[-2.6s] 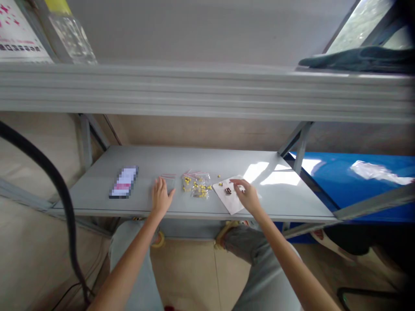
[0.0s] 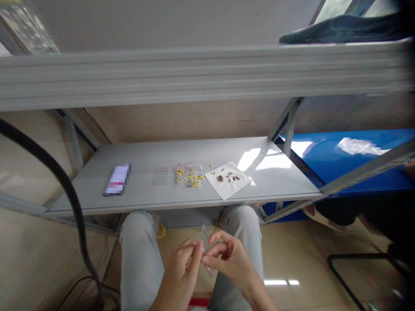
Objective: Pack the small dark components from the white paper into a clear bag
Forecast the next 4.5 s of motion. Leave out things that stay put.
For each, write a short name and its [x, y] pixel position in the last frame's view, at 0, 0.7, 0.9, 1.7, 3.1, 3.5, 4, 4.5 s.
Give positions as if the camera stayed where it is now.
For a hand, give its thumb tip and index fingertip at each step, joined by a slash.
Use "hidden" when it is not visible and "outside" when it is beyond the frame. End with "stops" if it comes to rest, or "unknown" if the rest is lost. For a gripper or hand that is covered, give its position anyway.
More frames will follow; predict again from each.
small clear zip bag: [205, 244] [186, 246] [184, 245] [193, 239] [197, 226] [187, 236] [189, 237] [190, 226]
left hand: [203, 244]/[208, 261] [191, 247]/[192, 261] [189, 246]/[192, 258] [195, 248]/[198, 256] [195, 245]/[204, 244] [192, 243]/[197, 249] [191, 245]/[197, 246] [193, 245]/[198, 252]
right hand: [202, 261]/[209, 245] [191, 255]/[193, 234] [191, 251]/[193, 230] [194, 254]/[205, 232] [196, 248]/[200, 235] [195, 251]/[189, 239] [196, 250]/[189, 244] [198, 247]/[193, 245]

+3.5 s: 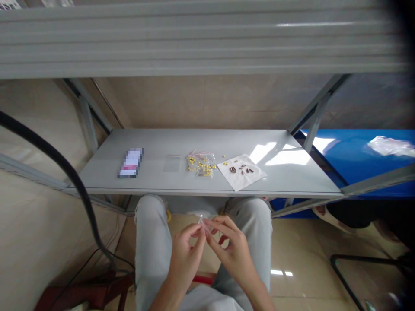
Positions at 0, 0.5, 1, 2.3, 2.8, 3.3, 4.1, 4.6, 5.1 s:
small clear zip bag: [201, 220] [202, 222] [203, 212] [196, 216] [206, 250] [180, 228] [167, 233] [163, 236] [171, 239]
small yellow component: [224, 156] [224, 156] [224, 156] [224, 156] [224, 156] [224, 156] [219, 159] [217, 161] hidden
left hand: [206, 228]/[210, 233] [204, 229]/[209, 231] [206, 230]/[210, 236] [206, 239]/[211, 246] [200, 249]/[217, 239] [191, 224]/[189, 218] [176, 230]/[174, 221] [176, 230]/[171, 221] [180, 230]/[179, 222]
right hand: [208, 235]/[202, 224] [209, 234]/[201, 228] [211, 232]/[205, 229] [210, 239]/[196, 225] [203, 254]/[198, 251] [226, 194]/[219, 189] [224, 159]/[226, 160] [215, 162]/[220, 163] [171, 235]/[173, 231]

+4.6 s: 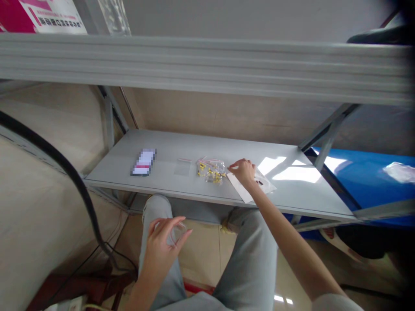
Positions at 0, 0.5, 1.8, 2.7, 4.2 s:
small clear zip bag: [176, 234] [184, 237] [178, 237] [188, 237] [191, 241]
small yellow component: [237, 172] [237, 172] [227, 175] hidden hidden
left hand: [189, 230]/[185, 220] [194, 230]/[193, 222] [190, 232]/[186, 221] [195, 230]/[197, 223] [200, 234]/[201, 223]
right hand: [227, 169]/[231, 170] [186, 233]/[187, 230] [230, 174]/[229, 174] [188, 235]/[187, 233] [195, 236]/[192, 235]

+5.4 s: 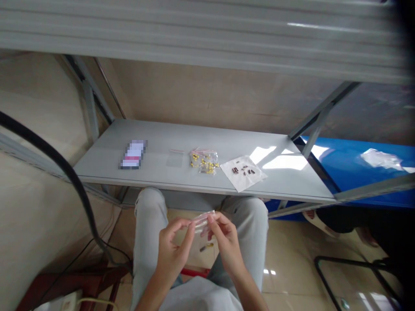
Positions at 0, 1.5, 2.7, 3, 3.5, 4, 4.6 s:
small clear zip bag: [204, 232] [205, 238] [199, 225] [203, 226] [204, 223] [205, 220] [212, 199]
small dark component: [203, 249] hidden [194, 239] [201, 234] hidden hidden hidden
left hand: [194, 224]/[196, 230] [198, 228]/[199, 227] [190, 214]/[187, 211] [191, 215]/[191, 216] [192, 218]/[193, 219] [196, 214]/[197, 215] [207, 189]/[208, 190]
right hand: [210, 218]/[204, 224] [204, 225]/[202, 230] [213, 216]/[206, 218] [216, 214]/[211, 216] [218, 216]/[214, 220] [216, 214]/[212, 220] [218, 184]/[214, 189]

